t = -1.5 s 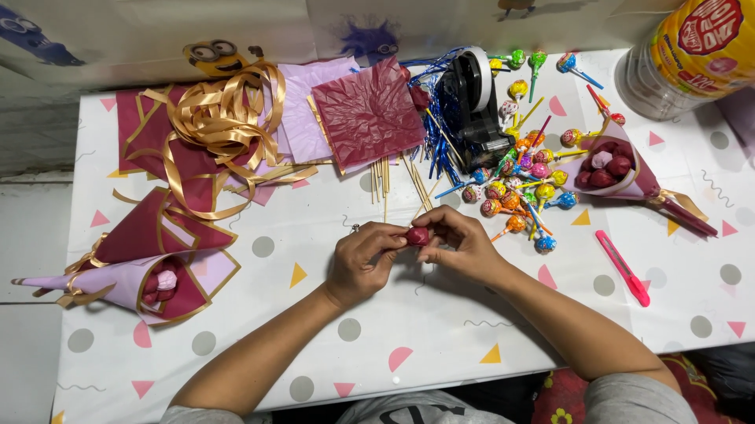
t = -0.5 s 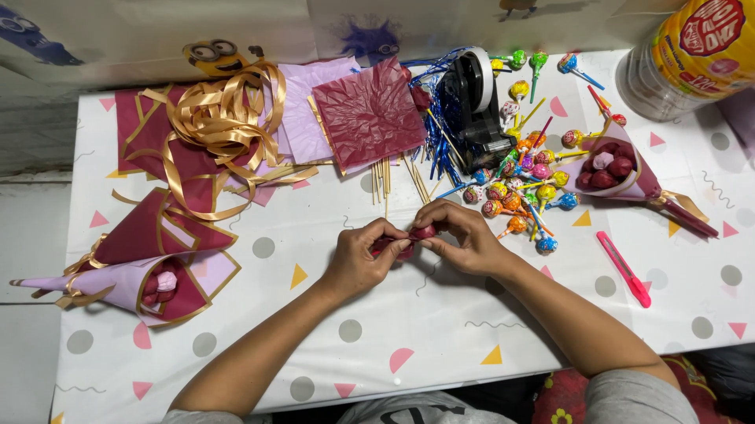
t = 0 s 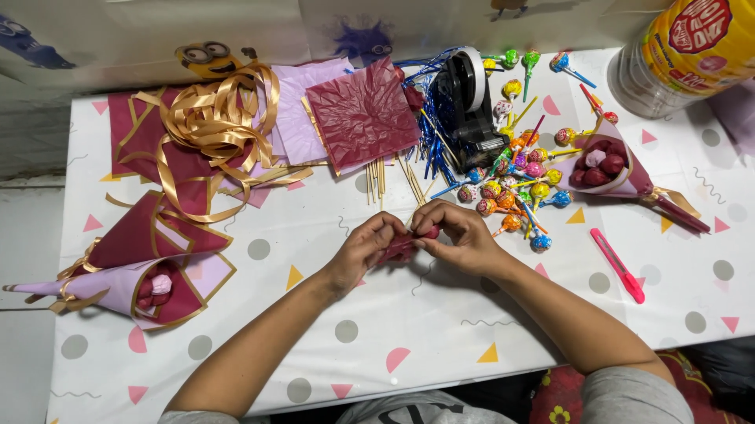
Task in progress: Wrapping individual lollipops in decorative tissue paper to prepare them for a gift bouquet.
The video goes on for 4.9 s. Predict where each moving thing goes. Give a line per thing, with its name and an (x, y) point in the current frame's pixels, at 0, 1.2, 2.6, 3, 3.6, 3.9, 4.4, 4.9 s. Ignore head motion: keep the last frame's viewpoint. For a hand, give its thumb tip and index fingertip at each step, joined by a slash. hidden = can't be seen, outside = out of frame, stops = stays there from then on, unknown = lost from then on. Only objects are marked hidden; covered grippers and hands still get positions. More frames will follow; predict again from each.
left hand: (392, 228)/(406, 229) (399, 236)/(401, 230) (402, 254)/(404, 269) (400, 252)/(405, 267) (401, 254)/(403, 266) (404, 254)/(405, 265) (405, 253)/(403, 271) (402, 245)/(405, 258)
right hand: (415, 243)/(419, 233) (412, 235)/(418, 224) (418, 255)/(425, 256) (423, 253)/(424, 247) (420, 247)/(416, 234) (423, 252)/(421, 245) (414, 249)/(409, 238) (417, 263)/(421, 201)

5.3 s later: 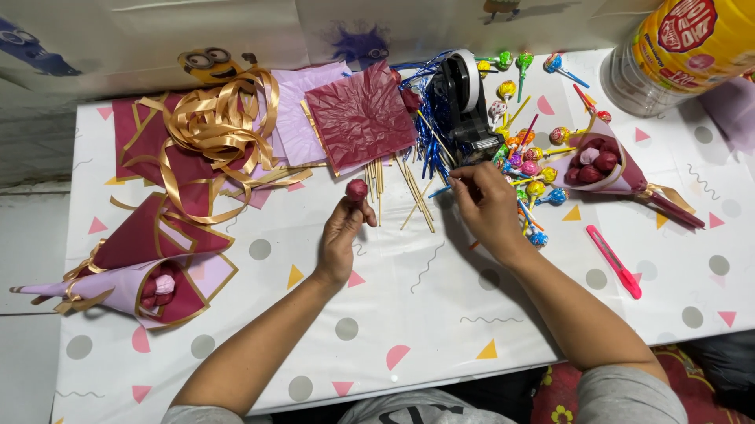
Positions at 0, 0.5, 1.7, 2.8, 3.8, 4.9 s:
maroon tissue-wrapped lollipop: (356, 193) (358, 190) (362, 189) (397, 209) stops
left hand: (357, 210)/(370, 218) (357, 209)/(367, 216) (357, 208)/(368, 218) (381, 221)/(393, 232) (382, 223)/(396, 219) (387, 225)/(398, 214)
right hand: (452, 180)/(453, 176) (449, 186)/(445, 182) (423, 175)/(413, 176) (408, 242)/(401, 244) (413, 250)/(405, 251) (417, 254)/(412, 252)

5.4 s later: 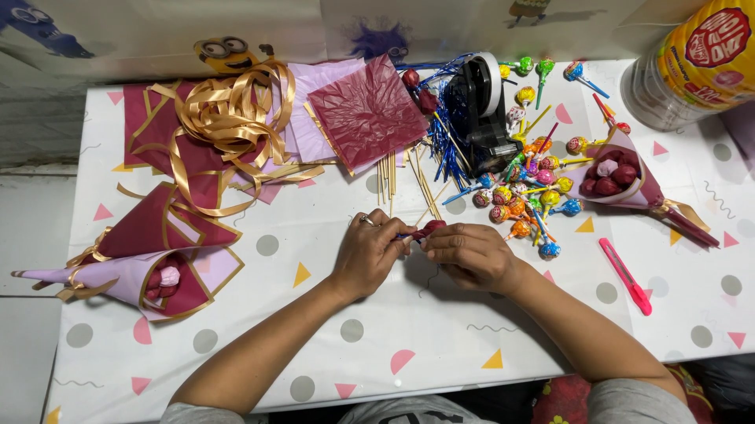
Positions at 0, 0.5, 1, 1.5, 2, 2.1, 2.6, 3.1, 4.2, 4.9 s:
maroon tissue-wrapped lollipop: (428, 231) (436, 243) (425, 227) (417, 245) (441, 270) (441, 272) (423, 264) (410, 245) (418, 238) (422, 256)
blue metallic twist tie: (410, 236) (417, 241) (411, 238) (420, 248) (430, 267) (430, 269) hidden hidden (416, 246) hidden
left hand: (409, 236)/(414, 236) (409, 243)/(413, 245) (404, 239)/(408, 237) (412, 250)/(413, 248) (422, 267)/(419, 270) (422, 267)/(421, 272) (422, 265)/(422, 269) (412, 250)/(411, 250) (415, 254)/(419, 223) (417, 249)/(439, 271)
right hand: (432, 251)/(424, 257) (427, 229)/(428, 225) (419, 237)/(415, 241) (422, 244)/(421, 245) (433, 264)/(427, 255) (431, 268)/(428, 259) (428, 269)/(432, 263) (422, 252)/(429, 247) (430, 256)/(417, 246) (421, 237)/(416, 247)

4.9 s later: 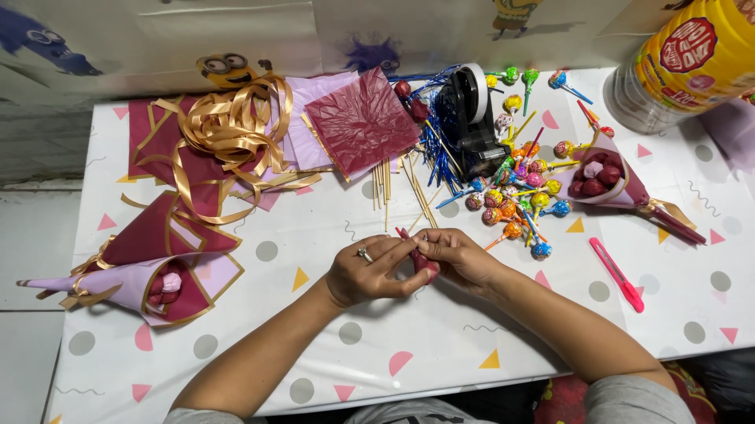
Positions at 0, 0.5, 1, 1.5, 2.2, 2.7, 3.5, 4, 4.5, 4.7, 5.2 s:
maroon tissue-wrapped lollipop: (419, 258) (424, 252) (409, 243) (438, 251) (409, 233) (407, 230) (407, 240) (410, 253) (393, 242) (338, 196) (307, 195)
wooden skewer: (425, 210) (425, 210) (425, 210) (425, 210) (425, 210) (425, 210) (425, 210) (425, 210) (425, 210) (416, 230) (415, 212)
left hand: (413, 250)/(435, 270) (427, 270)/(430, 248) (404, 250)/(417, 247) (434, 277)/(431, 270) (416, 252)/(413, 226) (409, 243)/(412, 226) (409, 249)/(406, 236) (410, 255)/(409, 250) (413, 253)/(414, 225) (349, 197)/(343, 179) (315, 200)/(302, 179)
right hand: (418, 241)/(414, 250) (433, 255)/(430, 252) (415, 253)/(415, 252) (440, 244)/(440, 244) (417, 252)/(421, 248) (414, 250)/(422, 242) (414, 249)/(412, 247) (412, 262)/(413, 257) (409, 263)/(416, 254) (422, 225)/(422, 217) (429, 209)/(423, 201)

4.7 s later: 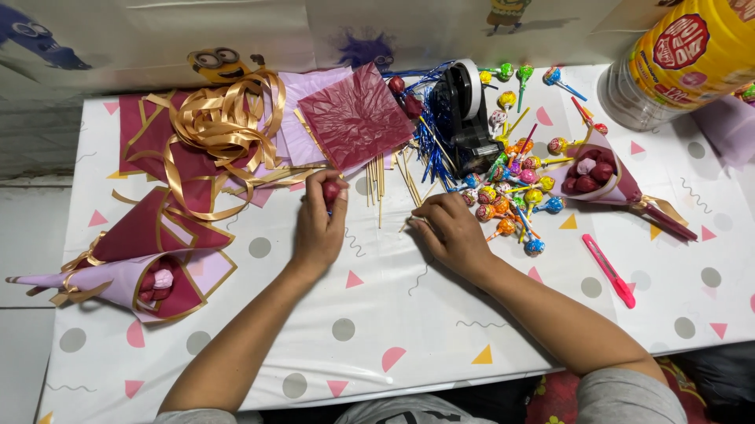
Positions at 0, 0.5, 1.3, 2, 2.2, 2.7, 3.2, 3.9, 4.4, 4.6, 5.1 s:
maroon tissue-wrapped lollipop: (330, 192) (300, 190) hidden hidden hidden (291, 185) (291, 190) (360, 197) (360, 200) (359, 201) (350, 195)
wooden skewer: (407, 225) (406, 208) (404, 193) (404, 187) (414, 190) (401, 189) (405, 194) (433, 210) (433, 215) (432, 214) (416, 216)
maroon tissue paper square: (355, 118) (355, 118) (356, 118) (361, 127) (365, 132) (337, 115) stops
left hand: (341, 192)/(336, 175) (309, 196)/(296, 175) (342, 184)/(342, 174) (332, 174)/(337, 173) (339, 177)/(338, 179) (313, 163)/(313, 161) (296, 208)/(290, 183) (357, 196)/(347, 181) (358, 197)/(349, 183) (358, 197)/(348, 183) (348, 193)/(336, 178)
right hand: (415, 220)/(415, 213) (422, 205)/(416, 197) (432, 200)/(416, 191) (409, 220)/(404, 216) (414, 218)/(408, 212) (416, 207)/(416, 187) (424, 201)/(427, 199) (431, 212)/(442, 209) (428, 216)/(439, 214) (427, 215)/(438, 213) (413, 229)/(422, 217)

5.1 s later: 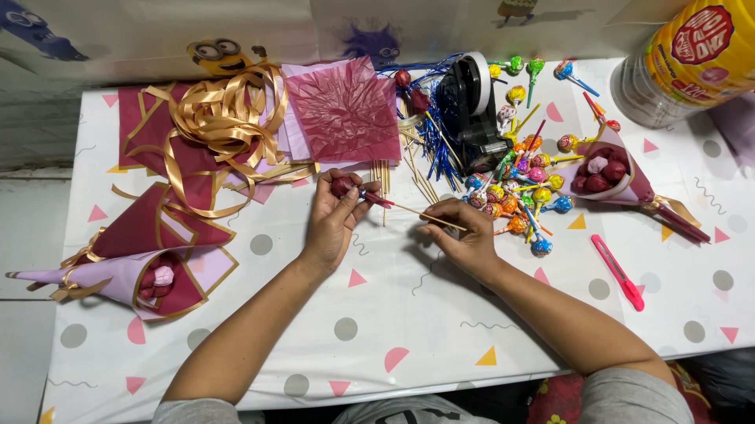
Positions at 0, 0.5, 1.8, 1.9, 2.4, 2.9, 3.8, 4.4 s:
maroon tissue-wrapped lollipop: (356, 192) (350, 194) (315, 191) (313, 188) (305, 199) (301, 202) (279, 192) (274, 204)
blue metallic twist tie: (362, 194) (358, 197) (316, 198) (315, 195) (308, 208) (302, 207) (286, 209) (274, 211)
wooden skewer: (425, 216) (409, 215) (333, 262) (323, 260) (327, 268) (321, 270) (279, 272) (277, 261)
maroon wrapped lollipop on skewer: (418, 100) (418, 100) (414, 94) (415, 78) (340, 185) (317, 218) (289, 215) (295, 216)
left hand: (353, 190)/(342, 175) (347, 187)/(336, 177) (322, 190)/(314, 162) (319, 187)/(314, 157) (305, 199)/(302, 175) (300, 196)/(294, 175) (296, 214)/(276, 179) (384, 259)/(385, 256)
right hand: (420, 227)/(429, 215) (423, 219)/(424, 224) (435, 117)/(434, 115) (435, 104)/(439, 103) (346, 212)/(348, 211) (316, 243)/(325, 243) (428, 135)/(433, 128) (361, 140)/(357, 134)

